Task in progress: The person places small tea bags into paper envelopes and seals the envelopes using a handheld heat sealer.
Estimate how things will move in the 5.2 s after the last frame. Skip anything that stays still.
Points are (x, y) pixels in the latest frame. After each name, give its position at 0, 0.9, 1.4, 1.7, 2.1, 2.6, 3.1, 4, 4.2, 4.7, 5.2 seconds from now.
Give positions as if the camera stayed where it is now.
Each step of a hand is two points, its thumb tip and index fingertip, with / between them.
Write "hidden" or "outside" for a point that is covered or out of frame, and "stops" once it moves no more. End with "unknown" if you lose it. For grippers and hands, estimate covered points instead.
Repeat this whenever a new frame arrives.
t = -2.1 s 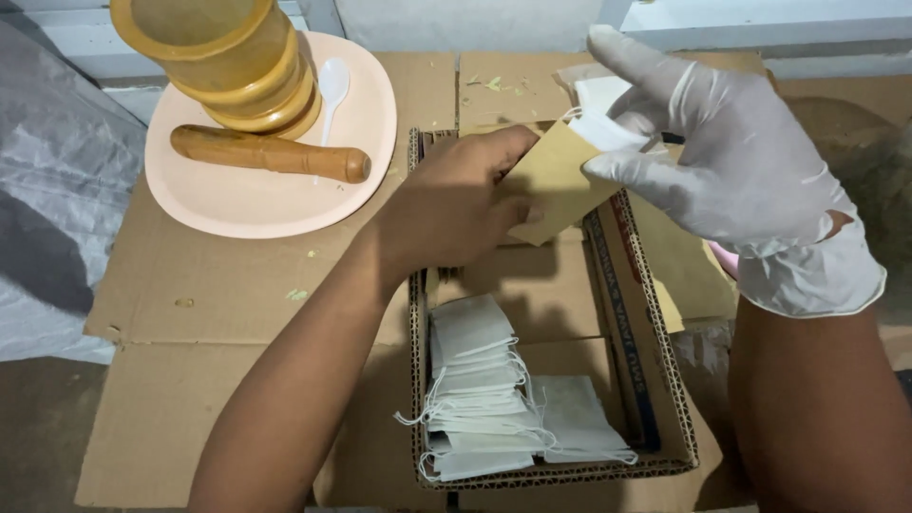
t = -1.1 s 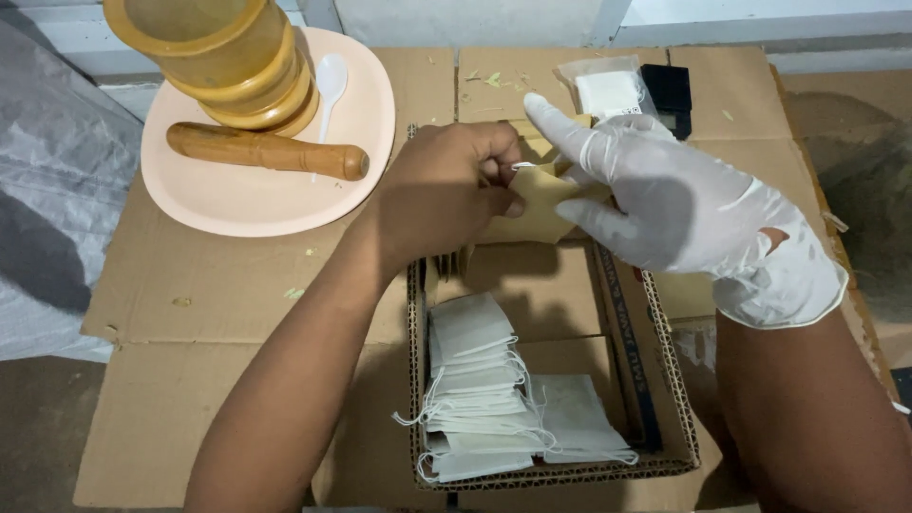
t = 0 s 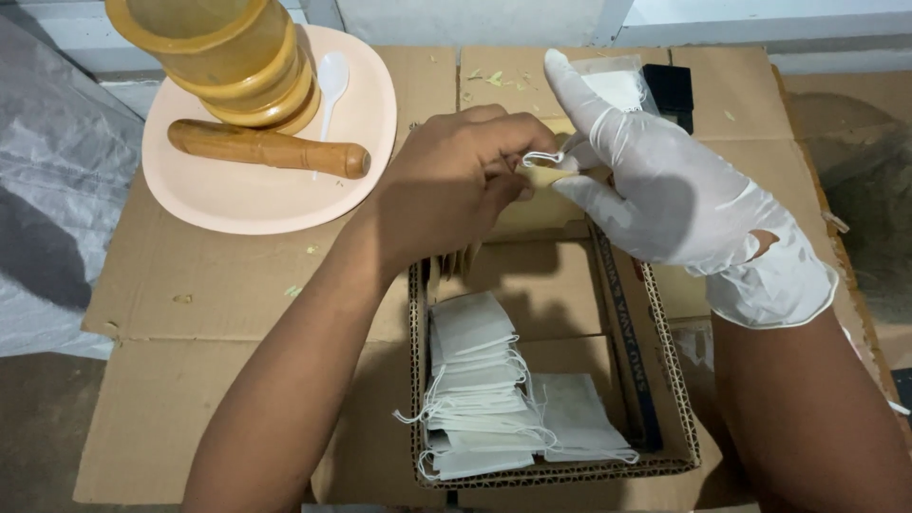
brown paper envelope: (539, 200) (536, 214) (540, 195) (537, 200) (539, 198) (526, 205) (526, 209) (518, 215) (526, 209) (534, 201) (533, 199)
left hand: (523, 180)/(556, 157) (513, 179)/(534, 164) (509, 185)/(516, 147) (503, 185)/(508, 145) (504, 187)/(505, 149) (502, 185)/(498, 143) (500, 193)/(499, 144) (497, 196)/(502, 157) (493, 190)/(496, 151) (499, 192)/(498, 149) (506, 185)/(496, 144)
right hand: (563, 184)/(556, 54) (553, 194)/(543, 64) (548, 181)/(543, 55) (541, 184)/(533, 75) (543, 185)/(538, 50) (537, 199)/(506, 74) (530, 195)/(526, 66) (551, 214)/(514, 109) (540, 208)/(524, 86) (536, 194)/(528, 76) (540, 173)/(547, 62)

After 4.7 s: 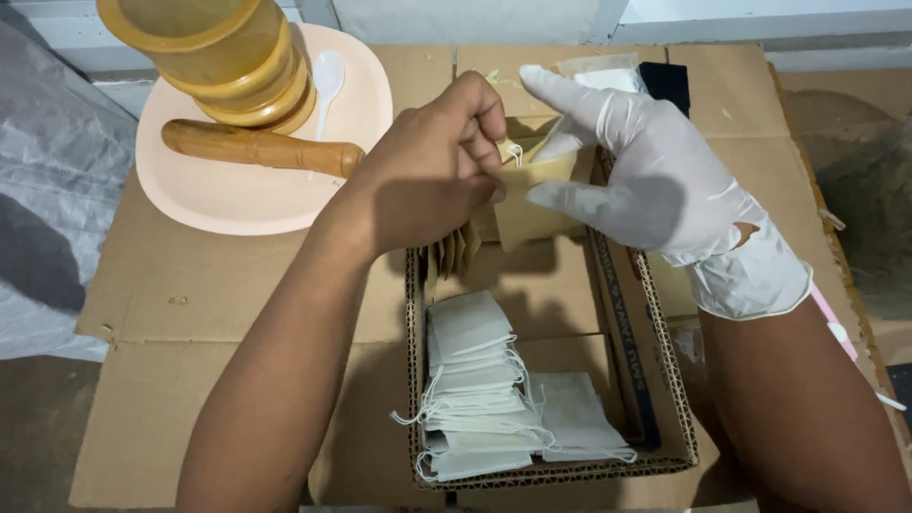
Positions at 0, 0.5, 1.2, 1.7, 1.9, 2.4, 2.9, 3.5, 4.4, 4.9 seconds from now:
left hand: (499, 191)/(498, 148) (506, 185)/(496, 143) (511, 188)/(491, 143) (506, 190)/(494, 147) (501, 186)/(491, 144) (498, 186)/(494, 145) (472, 173)/(516, 165) (497, 180)/(513, 166) (517, 192)/(513, 189) (522, 194)/(521, 172)
right hand: (536, 194)/(528, 75) (541, 172)/(547, 61) (537, 186)/(531, 85) (541, 224)/(524, 105) (544, 203)/(530, 99) (543, 175)/(541, 110) (556, 189)/(539, 127) (546, 187)/(536, 170) (542, 180)/(534, 174) (549, 185)/(539, 174)

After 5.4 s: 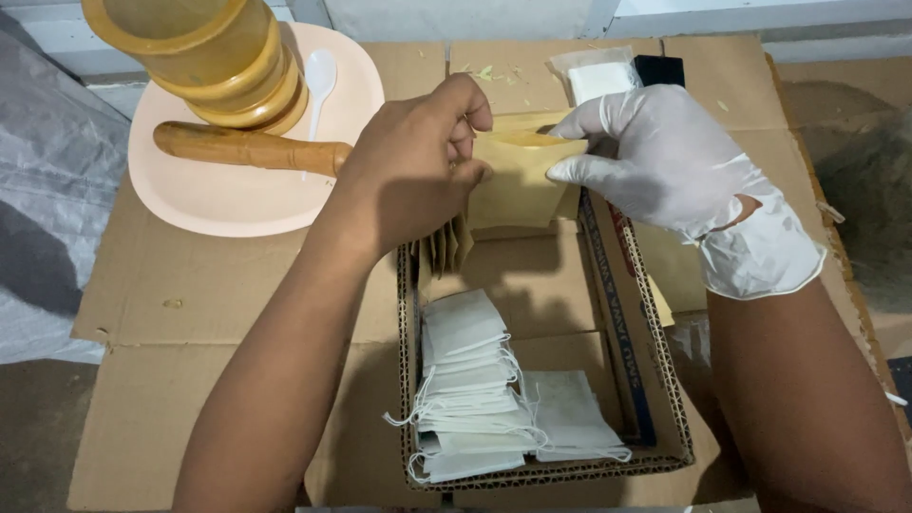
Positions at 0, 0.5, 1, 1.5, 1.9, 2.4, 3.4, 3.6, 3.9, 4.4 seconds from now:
pink handheld heat sealer: (826, 289) (826, 289) (826, 289) (826, 289) (826, 289) (826, 289) outside (855, 280) (901, 242) outside
left hand: (470, 170)/(477, 135) (479, 177)/(466, 121) (479, 169)/(465, 115) (531, 259)/(486, 107) (539, 279)/(487, 110) (548, 263)/(523, 85) (823, 343)/(845, 211) (850, 370)/(816, 240) (836, 346)/(848, 214) (709, 259)/(743, 125)
right hand: (553, 170)/(544, 152) (553, 163)/(559, 105) (533, 177)/(534, 115) (522, 220)/(508, 128) (521, 217)/(507, 129) (527, 194)/(518, 105) (802, 271)/(834, 218) (761, 304)/(783, 247) (812, 290)/(829, 244) (773, 241)/(821, 135)

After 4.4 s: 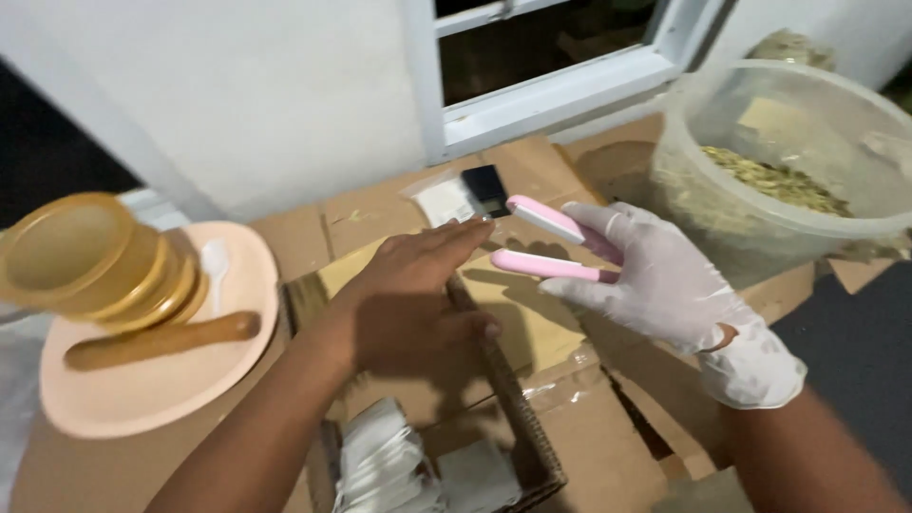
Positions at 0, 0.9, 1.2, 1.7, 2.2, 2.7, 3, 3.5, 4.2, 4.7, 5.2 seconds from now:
brown paper envelope: (356, 271) (356, 271) (361, 301) (360, 306) (366, 305) (369, 306) (368, 307) (368, 305) (369, 303) (372, 312) (373, 302)
pink handheld heat sealer: (564, 247) (385, 244) (374, 247) (361, 269) (353, 273) (352, 280) (340, 281) (343, 281) (348, 283) (342, 287) (338, 288)
left hand: (500, 319)/(494, 222) (343, 286)/(306, 256) (320, 281)/(319, 286) (309, 287)/(309, 269) (361, 303)/(338, 294) (366, 305)/(322, 315) (367, 303)/(330, 317) (363, 311)/(343, 309) (366, 312)/(349, 308) (367, 320)/(348, 293) (367, 290)/(354, 296)
right hand: (551, 289)/(554, 210) (442, 252)/(407, 198) (418, 256)/(390, 208) (398, 278)/(380, 243) (383, 276)/(378, 262) (389, 284)/(370, 269) (380, 286)/(364, 268) (377, 279)/(368, 267) (370, 276)/(376, 286) (367, 277)/(369, 274) (366, 271)/(377, 279)

